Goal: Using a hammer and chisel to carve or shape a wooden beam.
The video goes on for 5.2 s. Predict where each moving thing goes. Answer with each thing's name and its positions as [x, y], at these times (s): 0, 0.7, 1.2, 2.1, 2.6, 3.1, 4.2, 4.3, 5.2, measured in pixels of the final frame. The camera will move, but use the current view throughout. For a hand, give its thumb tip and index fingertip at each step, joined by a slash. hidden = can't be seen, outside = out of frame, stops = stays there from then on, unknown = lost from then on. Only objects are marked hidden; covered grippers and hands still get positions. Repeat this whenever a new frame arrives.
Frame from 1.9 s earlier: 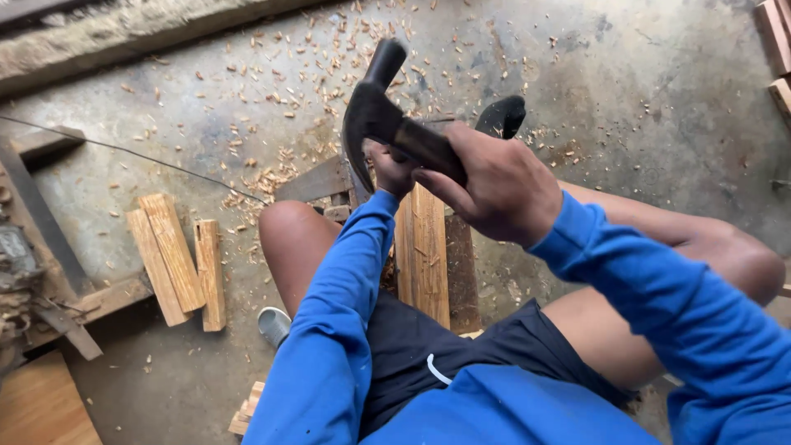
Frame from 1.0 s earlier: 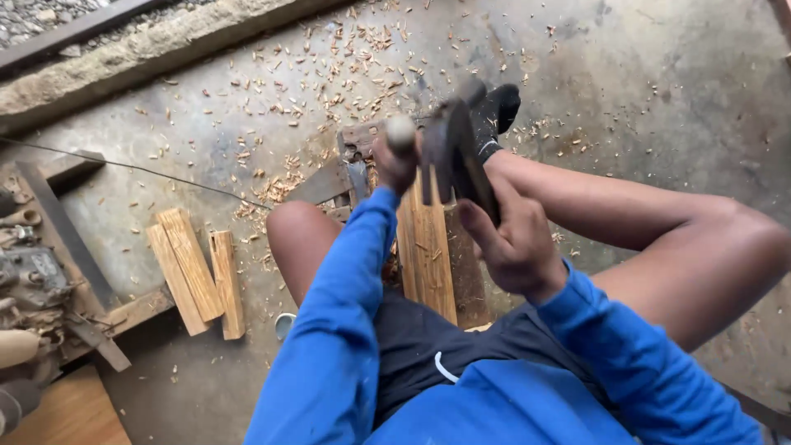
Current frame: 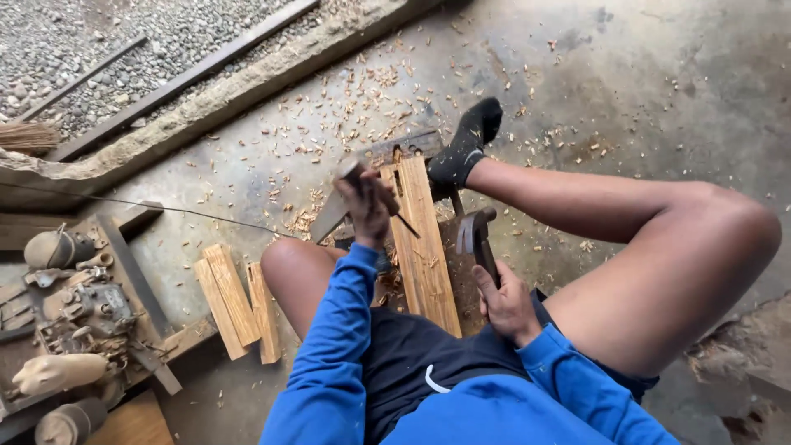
claw hammer: [481, 251] [482, 248] [490, 247] [483, 247] [480, 252] [476, 253] [408, 151] [424, 132] [435, 183]
narrow chisel with wooden handle: [371, 195] [407, 185] [432, 178] [432, 178] [432, 178] [432, 178] hidden hidden hidden
wide chisel with black handle: [352, 211] [352, 211] [364, 223] [344, 154] [380, 121] [386, 116] [382, 151] [381, 138] [377, 129]
left hand: [373, 174]/[356, 164] [438, 154]/[405, 139] [376, 221]/[331, 213] [368, 145]/[344, 129] [423, 123]/[413, 112] [428, 129]/[418, 120] [419, 154]/[416, 128] [418, 156]/[412, 137] [407, 135]/[399, 130]
right hand: [477, 268]/[478, 277] [478, 266]/[479, 278] [485, 263]/[483, 278] [482, 265]/[479, 281] [476, 269]/[480, 284] [471, 271]/[474, 286] [409, 181]/[434, 183] [404, 176]/[425, 175] [427, 216]/[439, 222]

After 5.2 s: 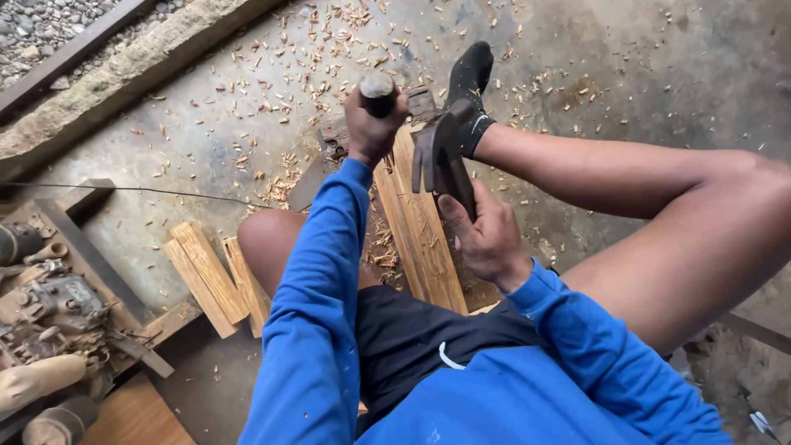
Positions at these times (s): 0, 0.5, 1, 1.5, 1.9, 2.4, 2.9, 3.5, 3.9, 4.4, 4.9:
claw hammer: [447, 161] [460, 161] [432, 133] [437, 124] [431, 127] [444, 139] [457, 132] [419, 141] [426, 178] [492, 210] [473, 214]
wide chisel with black handle: [377, 99] [411, 123] [402, 122] [393, 122] [376, 117] [359, 112] [401, 118] [384, 152] [346, 124] [334, 120] [351, 133]
left hand: [402, 98]/[393, 92] [429, 124]/[423, 119] [432, 135]/[423, 112] [422, 127]/[414, 114] [428, 134]/[422, 112] [391, 113]/[383, 110] [426, 125]/[416, 115] [409, 146]/[399, 132] [372, 117]/[366, 112] [355, 117]/[324, 97] [380, 120]/[369, 120]
right hand: [440, 202]/[451, 205] [453, 200]/[456, 202] [436, 165]/[447, 169] [433, 159]/[450, 166] [431, 158]/[455, 157] [440, 181]/[455, 172] [450, 169]/[452, 172] [424, 174]/[451, 167] [427, 214]/[446, 202] [485, 238]/[488, 250] [470, 240]/[473, 251]

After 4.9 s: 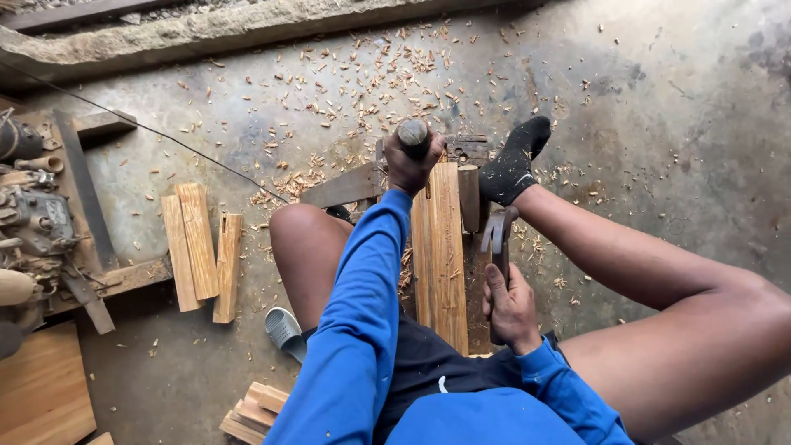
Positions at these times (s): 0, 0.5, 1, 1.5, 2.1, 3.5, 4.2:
claw hammer: [499, 247] [496, 222] [479, 174] [426, 159] [495, 159] [468, 169] [507, 240]
wide chisel with black handle: [413, 141] [422, 158] [414, 164] [433, 154] [458, 141] [402, 124] [392, 172]
left hand: [443, 139]/[433, 136] [447, 154]/[438, 148] [436, 162]/[427, 154] [417, 151]/[426, 154] [468, 152]/[460, 141] [420, 117]/[417, 109] [405, 175]/[370, 163]
right hand: [491, 268]/[488, 281] [488, 244]/[486, 258] [471, 211]/[476, 200] [432, 198]/[461, 182] [478, 190]/[495, 177] [469, 201]/[487, 197] [502, 262]/[493, 267]

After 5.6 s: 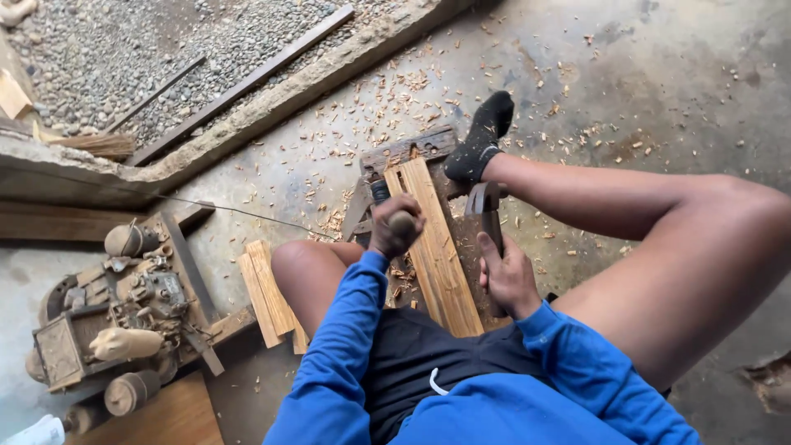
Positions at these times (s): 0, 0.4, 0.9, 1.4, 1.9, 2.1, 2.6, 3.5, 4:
claw hammer: [488, 220] [436, 257] [442, 302] [436, 276] [460, 315] [437, 302] [446, 272] [435, 281] [458, 246]
narrow chisel with wooden handle: [400, 222] [412, 228] [413, 238] [371, 162] [419, 240] [420, 245] [422, 235] [404, 187] [373, 154]
left hand: [421, 216]/[415, 214] [432, 239]/[427, 232] [435, 251]/[428, 241] [388, 161]/[389, 159] [433, 255]/[432, 241] [433, 252]/[437, 240] [437, 257]/[440, 246] [421, 193]/[413, 177] [392, 139]/[385, 146]
right hand: [481, 237]/[480, 249] [468, 277]/[467, 255] [468, 285]/[467, 275] [458, 290]/[460, 268] [466, 296]/[465, 278] [469, 289]/[466, 278] [472, 290]/[484, 282] [459, 291]/[461, 270] [462, 262]/[471, 247]

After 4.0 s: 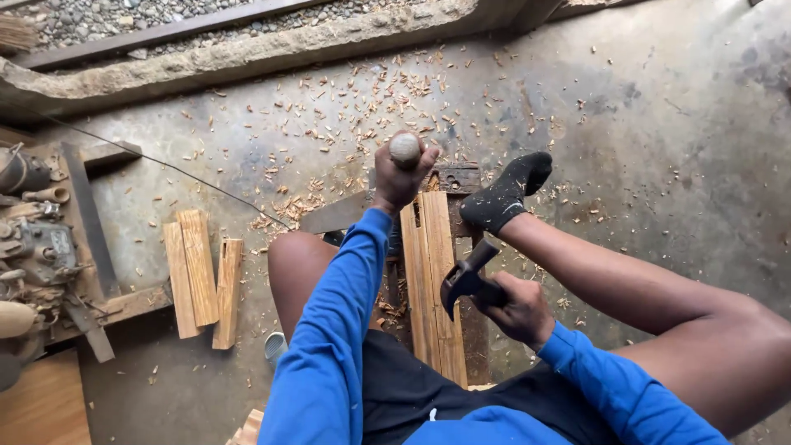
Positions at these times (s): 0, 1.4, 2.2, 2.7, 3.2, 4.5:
claw hammer: [475, 284] [524, 208] [495, 218] [464, 222] [522, 224] hidden
narrow chisel with wooden handle: [405, 158] [410, 170] [426, 191] [430, 253] [401, 138] [347, 156]
left hand: [436, 151]/[423, 154] [437, 161]/[424, 161] [448, 188]/[439, 179] [445, 233]/[441, 229] [419, 123]/[409, 131] [323, 135]/[339, 138]
right hand: [476, 302]/[488, 289] [484, 236]/[504, 220] [472, 243]/[484, 230] [465, 247]/[477, 242] [514, 245]/[506, 253] outside/[769, 118]

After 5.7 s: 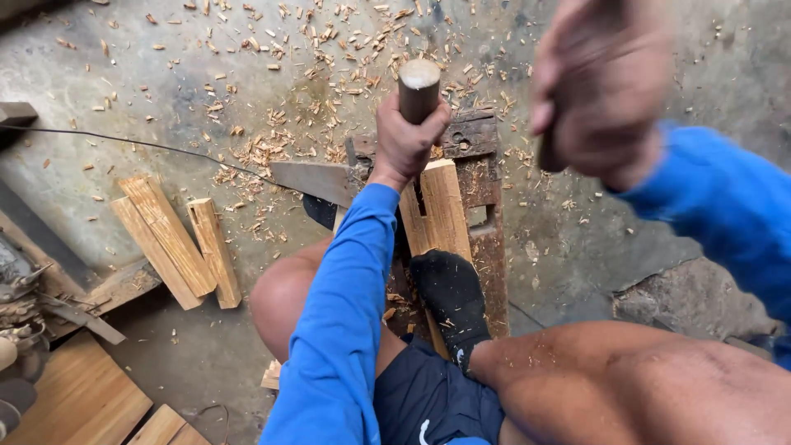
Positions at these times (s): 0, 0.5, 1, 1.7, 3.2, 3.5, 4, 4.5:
claw hammer: [552, 130] [513, 87] [522, 37] [613, 128] [474, 121] [563, 118] [548, 169] [472, 202]
narrow chisel with wooden handle: [418, 105] [412, 105] [405, 125] [433, 112] [450, 239] [386, 196] [417, 172] [422, 194]
left hand: [448, 108]/[441, 107] [439, 110]/[434, 112] [447, 136]/[435, 133] [471, 122]/[456, 122] [462, 241]/[462, 220] [437, 192]/[421, 185] [453, 175]/[439, 172] [456, 191]/[447, 165]
right hand: [533, 68]/[530, 54] [455, 102]/[484, 111] [493, 18]/[507, 81] [599, 16]/[575, 66] [483, 162]/[502, 175] [562, 170]/[554, 181] [549, 233]/[529, 229] [490, 245]/[518, 227]

